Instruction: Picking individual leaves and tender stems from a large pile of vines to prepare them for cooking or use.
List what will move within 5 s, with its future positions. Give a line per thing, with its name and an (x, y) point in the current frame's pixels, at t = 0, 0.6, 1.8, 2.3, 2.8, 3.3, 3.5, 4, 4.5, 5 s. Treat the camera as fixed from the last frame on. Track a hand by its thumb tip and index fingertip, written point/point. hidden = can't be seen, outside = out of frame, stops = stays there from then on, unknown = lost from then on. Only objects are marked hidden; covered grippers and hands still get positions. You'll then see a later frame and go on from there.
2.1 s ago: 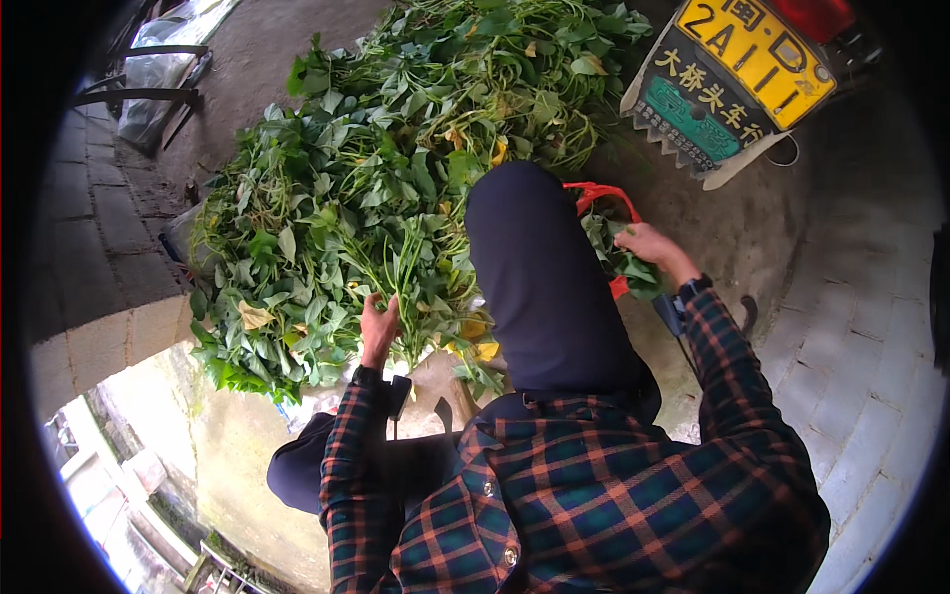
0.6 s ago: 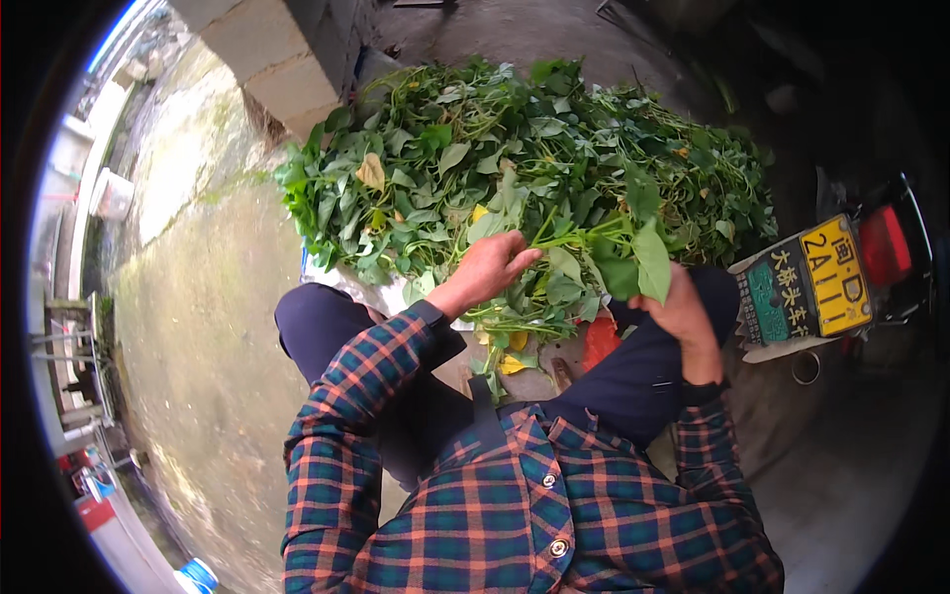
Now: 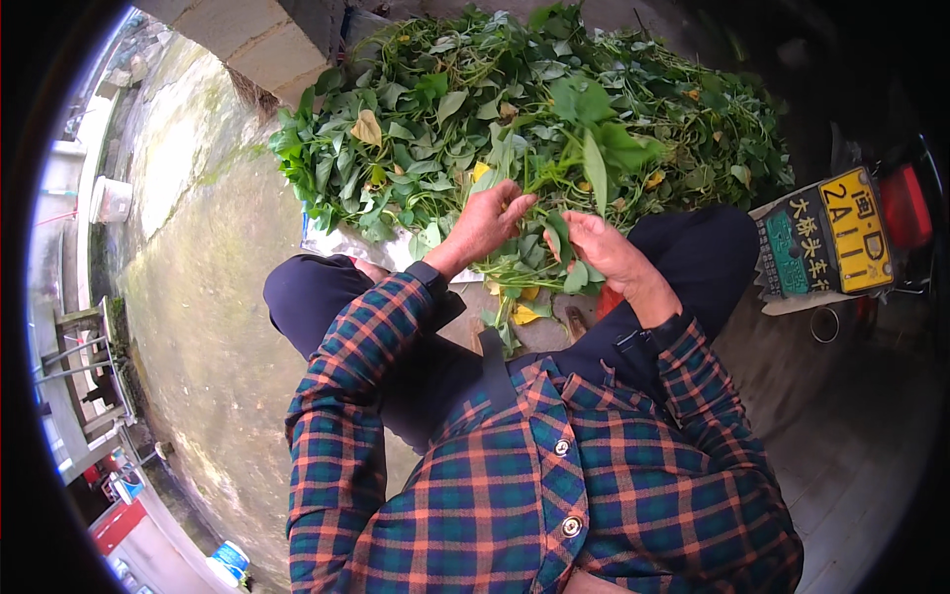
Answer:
bunch of leafy green vines: (557, 175) (544, 180) (512, 214) (530, 209) (541, 215) (539, 213) (531, 213) (455, 164) (434, 185) (435, 188)
handful of picked leaves and stems: hidden hidden hidden hidden hidden hidden hidden (619, 236) (560, 277) (570, 235)
left hand: (532, 201)/(521, 205) (527, 211)/(526, 219) (512, 229)/(513, 216) (510, 218)/(512, 201) (532, 232)/(534, 212) (528, 236)/(530, 219) (521, 229)/(522, 213) (451, 184)/(471, 183) (471, 187)/(485, 194) (460, 197)/(478, 203)
right hand: (559, 224)/(548, 237) (543, 210)/(525, 224) (527, 232)/(512, 258) (544, 246)/(542, 266) (565, 210)/(559, 219) (570, 203)/(568, 192) (559, 201)/(560, 198) (619, 170)/(609, 179) (527, 240)/(523, 235) (548, 191)/(551, 183)

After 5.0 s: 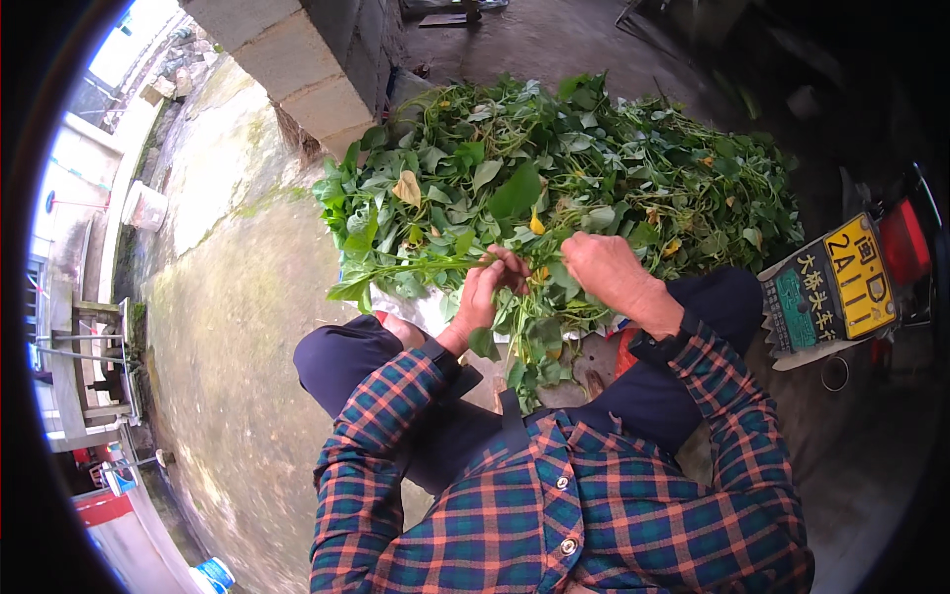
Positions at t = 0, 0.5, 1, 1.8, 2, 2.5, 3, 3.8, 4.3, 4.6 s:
bunch of leafy green vines: (475, 252) (469, 246) (508, 226) hidden hidden hidden hidden hidden hidden hidden
bunch of leafy green vines: hidden hidden hidden (565, 182) (558, 176) (557, 191) (602, 141) (527, 251) (531, 283) (525, 290)
handful of picked leaves and stems: (594, 301) (602, 270) hidden hidden hidden hidden (674, 147) (659, 250) (630, 312) (619, 317)
left hand: (497, 263)/(512, 269) (489, 248)/(504, 256) (531, 251)/(526, 211) (519, 260)/(516, 237) (515, 274)/(513, 254) (526, 272)/(522, 264) (558, 268)/(550, 270) (476, 199)/(504, 206) (482, 266)/(514, 246) (503, 282)/(534, 264)
right hand: (575, 260)/(578, 253) (597, 224)/(589, 223) (591, 204)/(591, 195) (580, 219)/(585, 211) (568, 203)/(569, 187) (582, 217)/(583, 210) (660, 83)/(651, 96) (638, 189)/(625, 203) (608, 256)/(593, 273) (596, 258)/(584, 277)

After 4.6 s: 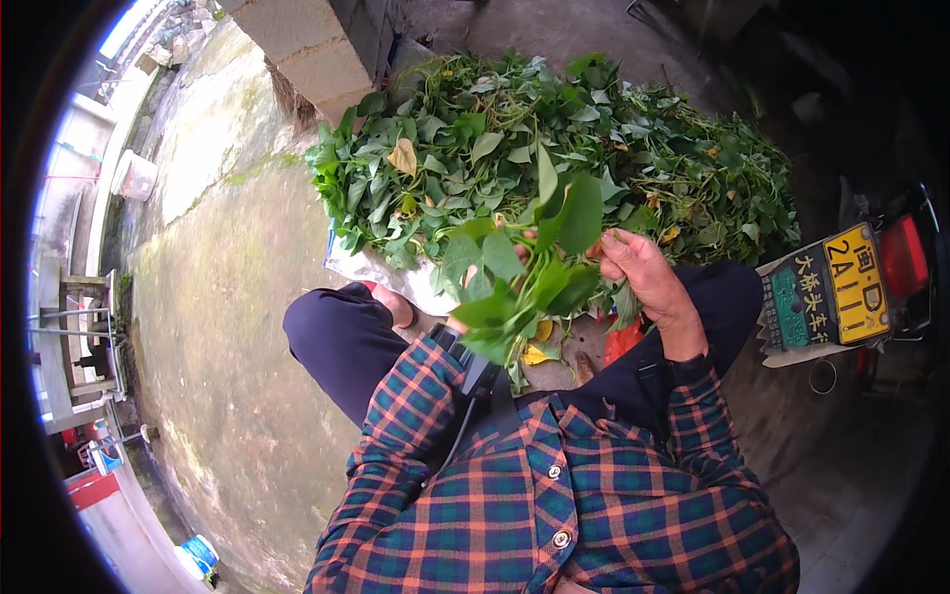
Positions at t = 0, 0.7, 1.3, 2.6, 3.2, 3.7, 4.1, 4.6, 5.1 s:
bunch of leafy green vines: (527, 264) (547, 214) (561, 240) (550, 237) (559, 253) (554, 283) (549, 280) (540, 260) (546, 267)
handful of picked leaves and stems: (623, 300) hidden hidden (616, 340) (645, 294) (659, 308) (634, 311) (620, 319) (600, 330)
left hand: (502, 255)/(534, 240) (540, 279)/(547, 263) (514, 252)/(542, 257) (544, 287)/(552, 264) (529, 275)/(548, 270) (517, 263)/(543, 255) (517, 258)/(543, 258) (525, 251)/(543, 250) (493, 237)/(521, 244)
right hand: (604, 237)/(590, 256) (563, 239)/(568, 238) (574, 251)/(580, 247) (590, 319)/(594, 310) (621, 238)/(627, 232) (625, 276)/(626, 270) (613, 283)/(615, 275) (626, 267)/(611, 284) (590, 274)/(573, 282)

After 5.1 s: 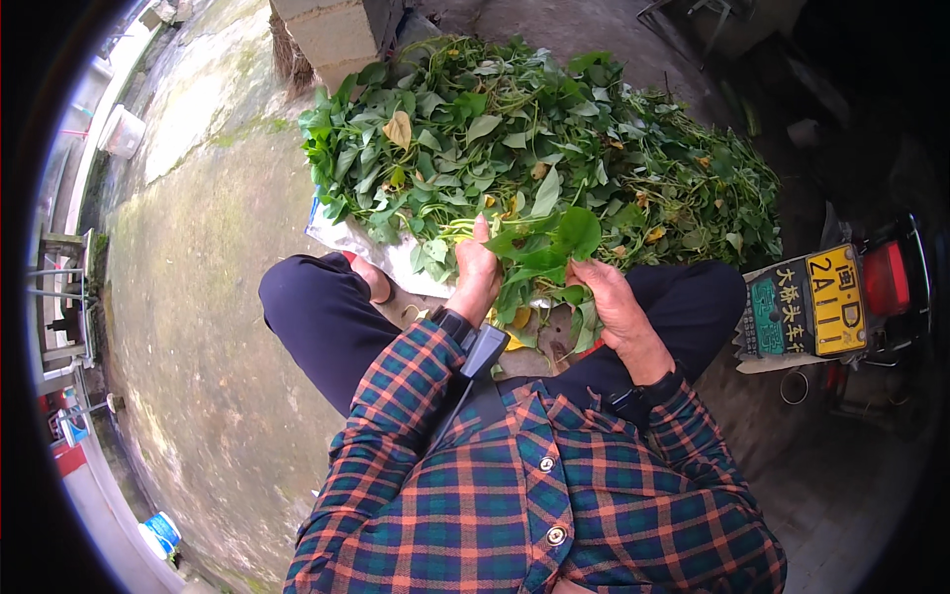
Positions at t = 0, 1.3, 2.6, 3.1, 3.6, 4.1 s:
bunch of leafy green vines: hidden hidden (527, 97) (511, 95) (531, 137) (494, 187)
left hand: (477, 218)/(505, 227) (470, 209)/(491, 228) (530, 198)/(525, 202) (512, 197)/(504, 198) (510, 164)/(502, 164) (475, 151)/(456, 135)
right hand: (578, 258)/(559, 266) (575, 243)/(557, 254) (537, 111)/(545, 121) (527, 106)/(534, 112) (575, 176)/(584, 181) (524, 272)/(516, 253)

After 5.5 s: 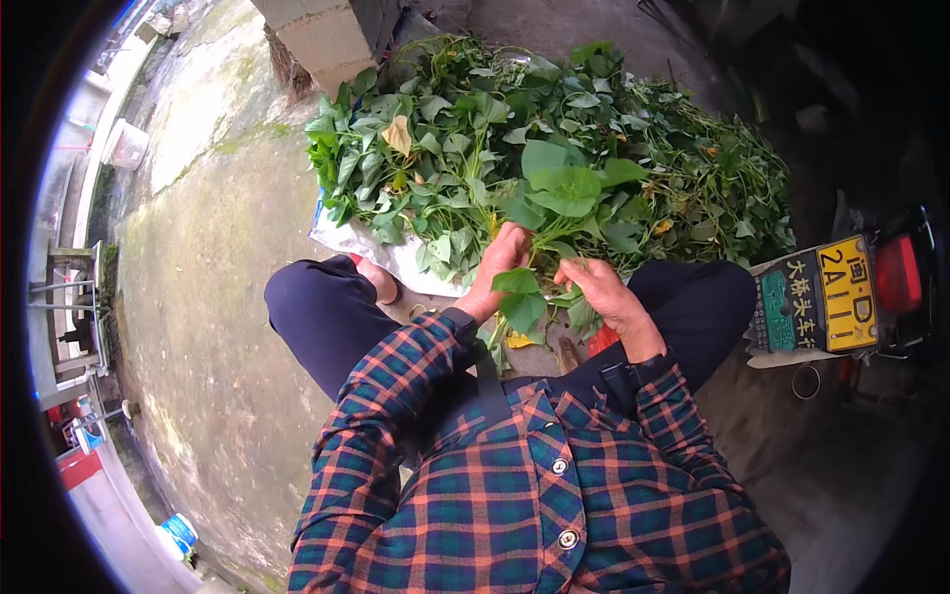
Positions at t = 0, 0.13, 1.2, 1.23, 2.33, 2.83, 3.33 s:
bunch of leafy green vines: (549, 215) (546, 216) (517, 245) (517, 245) (527, 252) (512, 228) (511, 240)
handful of picked leaves and stems: (582, 309) (581, 306) (551, 314) (551, 313) (625, 273) (590, 314) (575, 336)
left hand: (522, 255)/(526, 247) (521, 256)/(526, 245) (516, 260)/(518, 248) (515, 261)/(518, 249) (511, 275)/(517, 262) (504, 259)/(505, 247) (511, 260)/(506, 248)
right hand: (565, 264)/(556, 279) (571, 258)/(563, 268) (536, 271)/(533, 282) (537, 272)/(534, 284) (620, 219)/(612, 217) (574, 284)/(583, 251) (551, 312)/(558, 290)

